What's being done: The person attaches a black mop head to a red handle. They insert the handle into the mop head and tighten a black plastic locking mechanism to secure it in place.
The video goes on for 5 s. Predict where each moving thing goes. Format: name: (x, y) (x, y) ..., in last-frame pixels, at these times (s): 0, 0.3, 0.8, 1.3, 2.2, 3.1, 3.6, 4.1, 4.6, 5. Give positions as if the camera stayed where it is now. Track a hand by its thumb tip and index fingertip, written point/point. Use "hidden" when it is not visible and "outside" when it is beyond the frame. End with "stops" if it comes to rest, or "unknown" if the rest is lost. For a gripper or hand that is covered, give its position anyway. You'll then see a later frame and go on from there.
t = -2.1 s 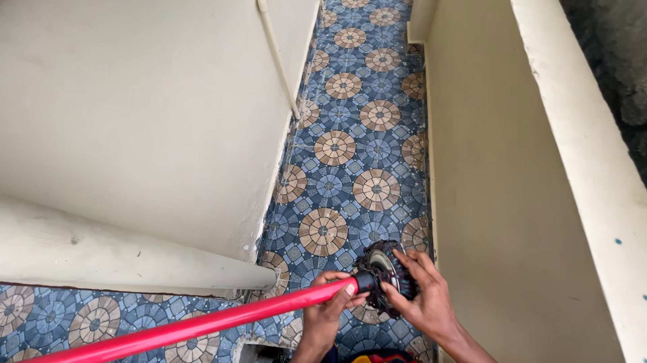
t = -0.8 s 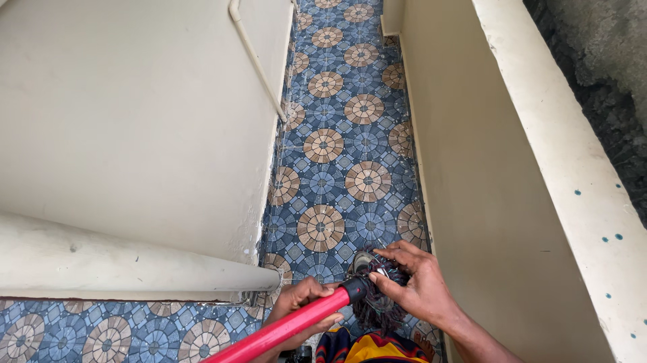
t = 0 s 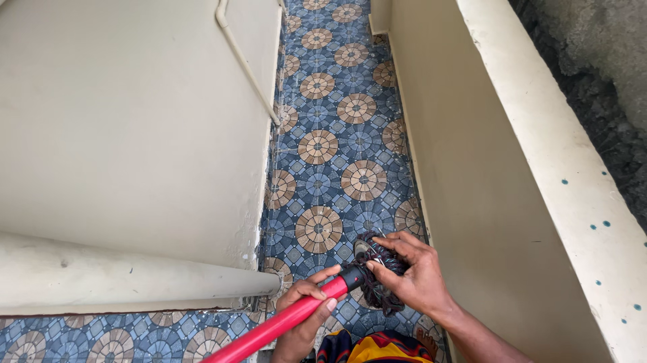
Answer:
red mop handle: (278, 325) (298, 326) (280, 330) (229, 336) (227, 330) (214, 331) (190, 336) (200, 335) (213, 331) (232, 323)
black string mop head: (379, 270) (377, 278) (376, 278) (366, 291) (370, 284) (360, 281) (361, 291) (357, 287) (356, 287) (370, 273)
left hand: (332, 300)/(323, 295) (340, 322)/(332, 295) (334, 327)/(329, 314) (289, 319)/(288, 316) (270, 287)/(274, 290) (276, 284)/(278, 286) (264, 293)/(267, 293) (259, 289)/(263, 292) (270, 304)/(262, 294) (266, 311)/(271, 283)
right hand: (371, 267)/(374, 239) (373, 270)/(374, 244) (371, 270)/(373, 245) (363, 282)/(363, 259) (375, 271)/(376, 252) (358, 274)/(362, 254) (365, 275)/(364, 260) (360, 277)/(361, 259) (364, 275)/(363, 255) (376, 265)/(375, 244)

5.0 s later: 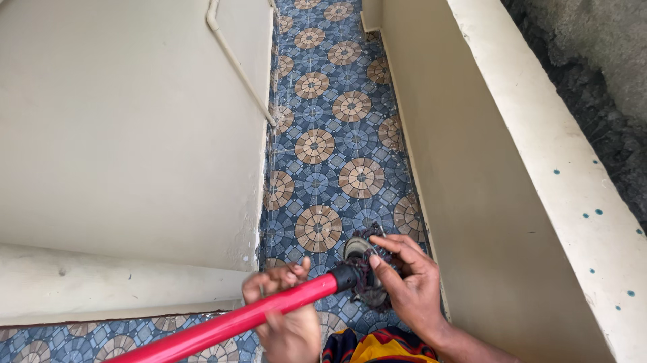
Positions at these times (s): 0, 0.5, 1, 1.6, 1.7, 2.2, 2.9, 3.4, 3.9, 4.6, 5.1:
red mop handle: (233, 324) (203, 348) (224, 349) (195, 358) (172, 361) (129, 286) (425, 110) (375, 114) (439, 107) (386, 114) (376, 116)
black string mop head: (369, 269) (348, 291) (346, 289) (355, 286) (355, 287) (354, 273) (367, 312) (374, 308) (373, 303) (388, 308) (385, 309)
left hand: (266, 310)/(270, 283) (266, 306)/(286, 303) (286, 304)/(301, 305) (297, 296)/(306, 300) (306, 292)/(312, 297) (334, 251)/(331, 261) (408, 236)/(399, 225) (396, 221)/(384, 216) (418, 228)/(405, 229) (411, 208)/(397, 213) (405, 198)/(395, 212)
right hand: (375, 261)/(373, 241) (366, 287)/(365, 258) (365, 315)/(358, 298) (363, 313)/(349, 301) (353, 299)/(359, 292) (345, 281)/(352, 260) (370, 273)/(366, 244) (362, 281)/(362, 246) (378, 274)/(372, 237) (377, 275)/(386, 237) (369, 276)/(381, 236)

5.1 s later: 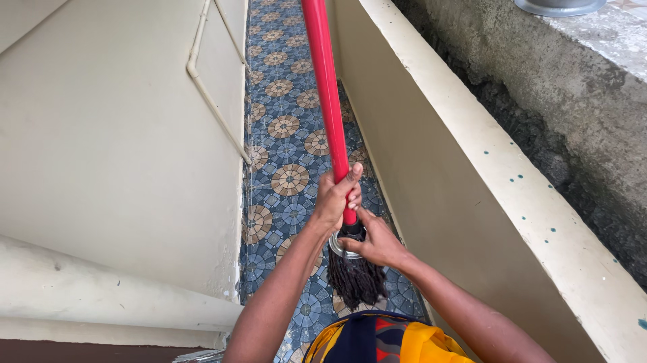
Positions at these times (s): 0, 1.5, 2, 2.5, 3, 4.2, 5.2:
red mop handle: (331, 106) (342, 111) (397, 110) (367, 110) (388, 109) (394, 95) (549, 142)
black string mop head: (355, 265) (360, 265) (359, 263) (360, 260) (364, 255) (371, 242) (348, 263)
left hand: (359, 166)/(353, 181) (372, 179)/(363, 196) (393, 199)/(376, 213) (387, 182)/(373, 197) (395, 193)/(374, 206) (405, 181)/(384, 190) (407, 201)/(400, 178)
right hand: (340, 244)/(349, 213) (351, 247)/(356, 222) (363, 244)/(360, 236) (357, 239)/(361, 212) (366, 236)/(366, 221) (375, 220)/(376, 207) (366, 236)/(368, 222)

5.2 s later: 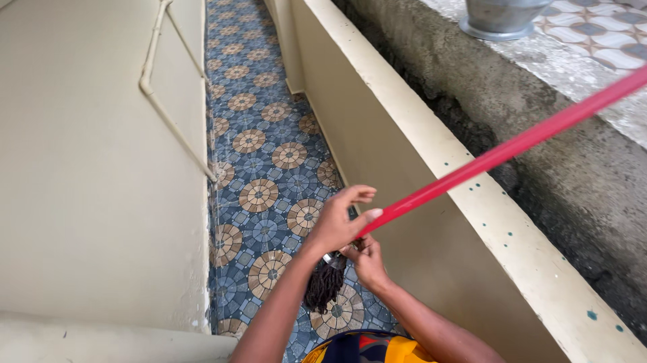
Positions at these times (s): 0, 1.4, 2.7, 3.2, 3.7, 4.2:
red mop handle: (505, 151) (453, 206) (449, 207) (450, 207) (449, 207) (456, 206)
black string mop head: (327, 277) (322, 287) (325, 291) (324, 292) (322, 288) (330, 278)
left hand: (381, 214)/(373, 191) (328, 274)/(324, 250) (327, 271)/(323, 250) (328, 271)/(324, 249) (330, 271)/(327, 248) (345, 304)/(333, 236)
right hand: (342, 248)/(344, 235) (346, 252)/(344, 247) (352, 250)/(346, 252) (357, 252)/(350, 257) (351, 268)/(347, 254) (349, 268)/(346, 254)

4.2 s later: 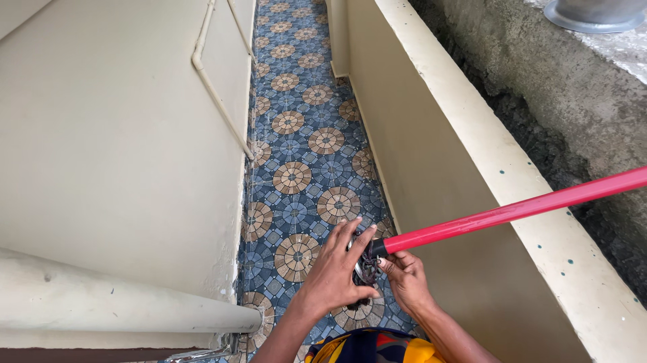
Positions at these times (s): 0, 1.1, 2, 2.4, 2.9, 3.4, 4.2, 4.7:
red mop handle: (511, 213) (521, 202) (518, 203) (524, 204) (531, 199) (533, 200) stops
black string mop head: (362, 270) (364, 275) (360, 272) (365, 277) (362, 274) (369, 280) stops
left hand: (376, 299)/(371, 228) (367, 282)/(376, 232) (367, 288)/(376, 231) (368, 299)/(378, 239) (368, 282)/(377, 235) (373, 286)/(379, 237) (380, 287)/(385, 238) (380, 285)/(387, 237)
right hand: (381, 263)/(379, 248) (395, 262)/(393, 267) (395, 260)/(390, 261) (400, 263)/(394, 266) (430, 265)/(426, 261) (386, 270)/(385, 271) (396, 277)/(392, 271) (394, 278)/(393, 275)

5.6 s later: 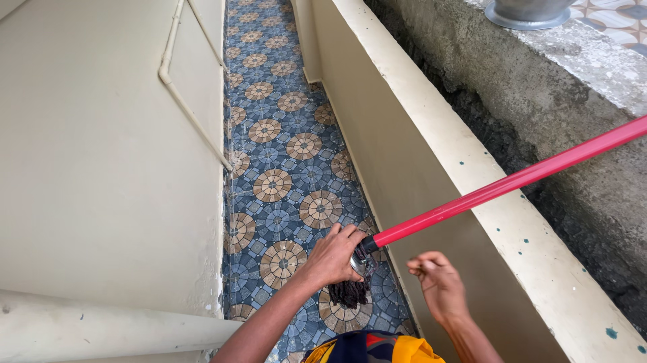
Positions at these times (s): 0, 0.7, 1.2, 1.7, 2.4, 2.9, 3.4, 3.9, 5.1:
red mop handle: (505, 186) (509, 189) (510, 189) (514, 191) (514, 191) (509, 191) (509, 192) (509, 194) (529, 182)
black string mop head: (354, 274) (358, 287) (360, 285) (362, 291) (356, 295) (353, 291) (352, 292) (351, 293) (356, 290)
left hand: (359, 286)/(362, 236) (363, 298)/(373, 242) (364, 297)/(371, 253) (361, 304)/(371, 250) (350, 304)/(360, 259) (346, 302)/(365, 266) (345, 303)/(354, 274) (347, 304)/(355, 276) (364, 288)/(366, 258)
right hand: (423, 264)/(418, 260) (380, 261)/(372, 243) (380, 259)/(372, 246) (383, 246)/(377, 256) (376, 269)/(369, 258) (375, 258)/(366, 252) (380, 262)/(364, 256) (371, 267)/(365, 258) (373, 280)/(369, 259)

